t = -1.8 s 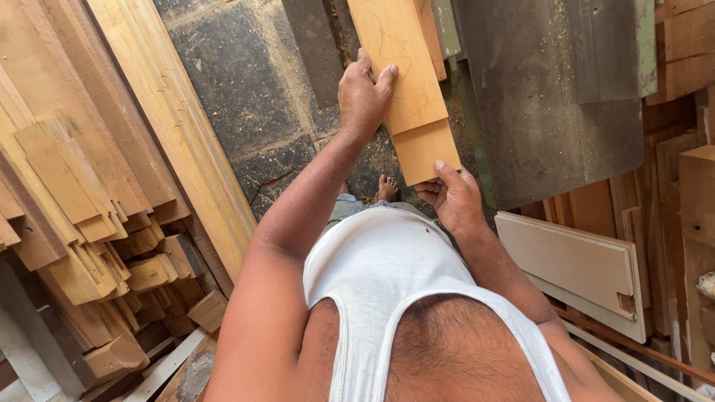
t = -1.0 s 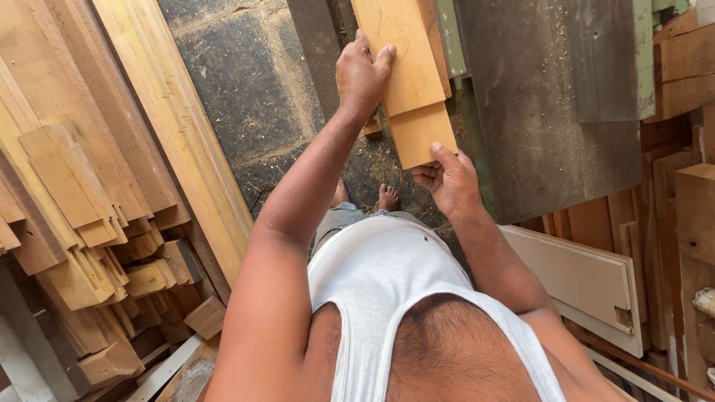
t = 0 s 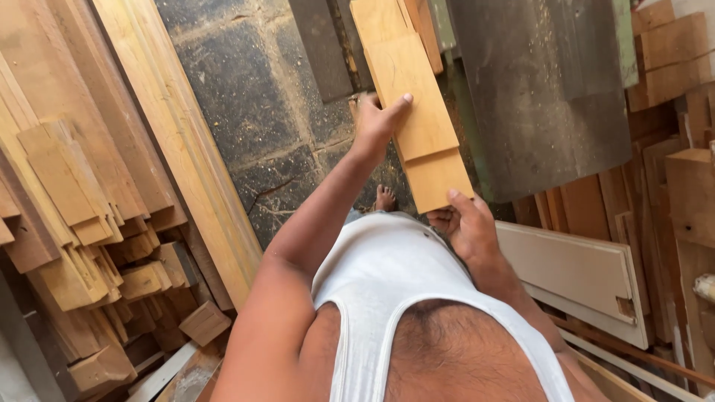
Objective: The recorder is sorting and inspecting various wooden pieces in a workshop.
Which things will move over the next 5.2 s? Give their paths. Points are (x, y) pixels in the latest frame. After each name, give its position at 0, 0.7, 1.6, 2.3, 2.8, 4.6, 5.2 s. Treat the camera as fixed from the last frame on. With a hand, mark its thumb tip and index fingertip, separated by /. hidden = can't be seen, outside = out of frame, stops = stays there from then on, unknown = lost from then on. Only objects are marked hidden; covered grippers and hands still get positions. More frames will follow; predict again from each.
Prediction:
pale wooden board with tenon ends: (410, 96) (380, 63) (391, 35) (386, 30) (350, 155) hidden hidden
left hand: (407, 96)/(387, 93) (337, 70)/(343, 43) (382, 39)/(366, 41) (381, 35)/(366, 34) (351, 178)/(365, 146) (266, 324)/(280, 326) outside
right hand: (454, 191)/(440, 188) (446, 156)/(437, 145) (437, 132)/(431, 133) (426, 130)/(421, 133) (422, 224)/(433, 217) (197, 221)/(200, 223) (235, 166)/(234, 165)

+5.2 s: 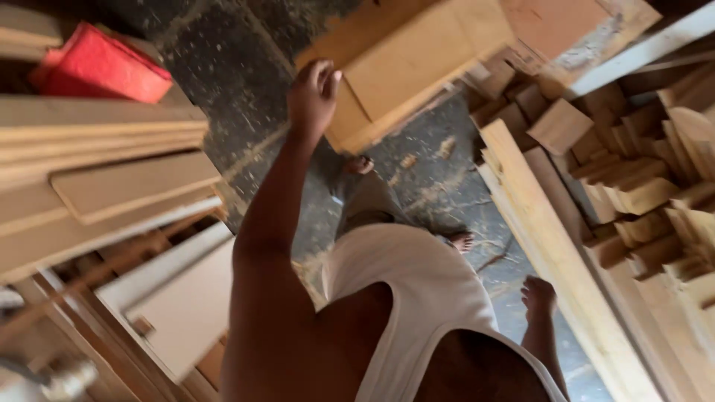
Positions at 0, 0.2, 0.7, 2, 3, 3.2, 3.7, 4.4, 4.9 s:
tenoned wooden board with dark knot: (352, 39) (403, 26) (362, 30) outside outside outside outside outside outside
left hand: (343, 76)/(337, 69) (372, 64)/(350, 31) (356, 63)/(360, 15) outside outside outside outside outside outside
right hand: (516, 277)/(518, 276) (479, 278)/(481, 271) (455, 289)/(465, 287) outside outside outside outside outside outside

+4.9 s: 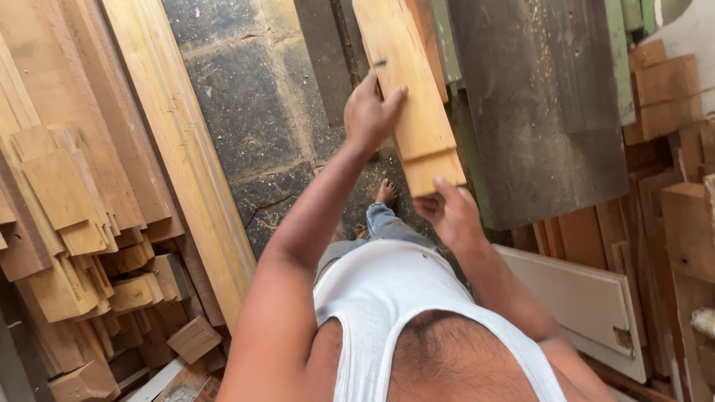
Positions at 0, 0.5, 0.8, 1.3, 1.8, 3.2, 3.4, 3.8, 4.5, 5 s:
tenoned wooden board with dark knot: (410, 85) (431, 117) (394, 84) (412, 77) (411, 71) (256, 198) (193, 201) (96, 244) hidden hidden
left hand: (401, 90)/(383, 82) (391, 109)/(394, 91) (377, 92)/(364, 71) (405, 79)/(378, 61) (402, 68)/(381, 58) (216, 303)/(200, 281) (237, 382)/(235, 378) (308, 398)/(316, 401) outside outside
right hand: (439, 179)/(426, 181) (510, 214)/(461, 186) (447, 177)/(440, 166) (449, 176)/(436, 177) (443, 163)/(431, 168) (256, 247)/(257, 228) (180, 230)/(181, 223) (44, 275)/(58, 272) (297, 275)/(297, 271) (302, 299)/(300, 285)

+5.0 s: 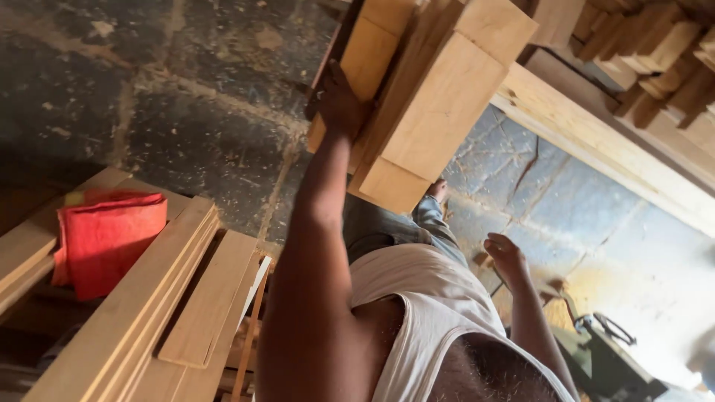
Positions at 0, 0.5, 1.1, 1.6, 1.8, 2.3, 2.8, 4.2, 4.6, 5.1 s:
tenoned wooden board with pencil marks: (363, 65) (346, 86) (692, 383) outside outside outside outside outside outside outside
left hand: (375, 101)/(329, 60) (343, 132)/(353, 73) outside outside outside outside outside outside outside outside
right hand: (485, 242)/(489, 234) (491, 249)/(498, 238) outside outside outside outside outside outside outside outside

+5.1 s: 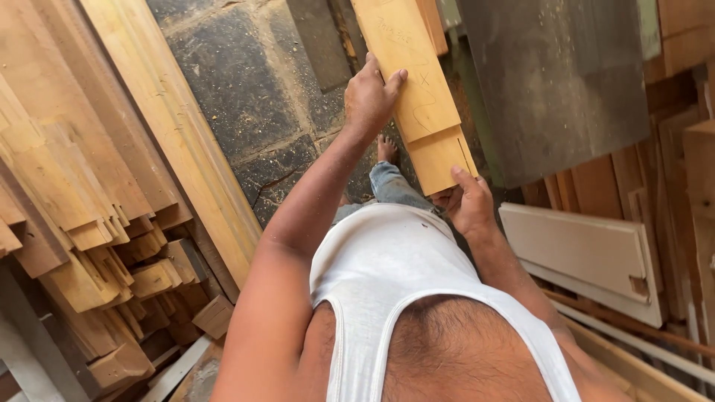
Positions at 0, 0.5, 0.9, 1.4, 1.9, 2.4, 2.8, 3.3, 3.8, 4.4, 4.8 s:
tenoned wooden board with pencil marks: (409, 69) (405, 60) (406, 55) (409, 81) (476, 124) (410, 102) (406, 112) (427, 143) (426, 125) (401, 65) (400, 49)
left hand: (401, 71)/(379, 62) (398, 60)/(380, 53) (396, 52)/(381, 49) (403, 74)/(385, 66) (412, 112)/(416, 96) (380, 100)/(375, 96) (379, 95)/(382, 84) (413, 160)/(432, 110) (402, 117)/(410, 103) (396, 72)/(363, 55) (392, 52)/(370, 49)
right hand: (458, 167)/(443, 164) (444, 158)/(432, 159) (439, 148)/(427, 150) (448, 170)/(437, 168) (519, 236)/(473, 197) (455, 199)/(447, 183) (441, 213)/(440, 191) (471, 211)/(479, 195) (462, 209)/(467, 199) (442, 157)/(424, 159) (433, 140)/(415, 144)

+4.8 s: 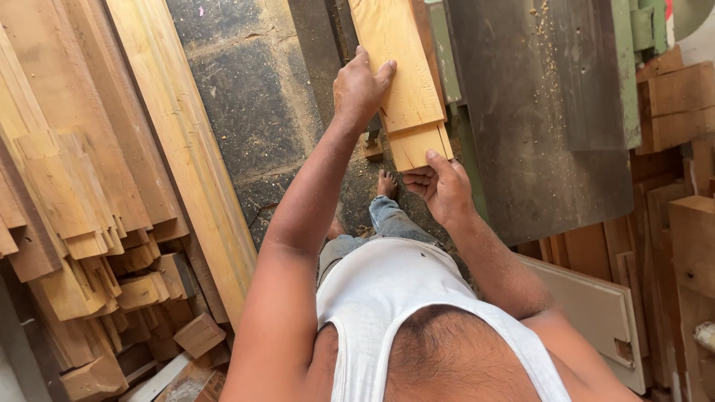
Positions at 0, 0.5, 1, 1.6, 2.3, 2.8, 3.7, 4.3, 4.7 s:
tenoned wooden board with pencil marks: (398, 61) (398, 57) (414, 152) (266, 211) (56, 339) (80, 200) hidden hidden hidden
left hand: (390, 64)/(368, 62) (391, 60)/(372, 63) (395, 138)/(405, 117) (261, 257)/(242, 197) (18, 358)/(27, 327) (186, 335)/(194, 331) (267, 353)/(266, 349) outside outside
right hand: (434, 151)/(416, 156) (431, 147)/(417, 153) (459, 250)/(465, 238) (351, 269)/(350, 258) (77, 341)/(90, 320) (92, 213)/(99, 203) (137, 204)/(147, 200) (215, 240)/(216, 231) (221, 274)/(223, 260)

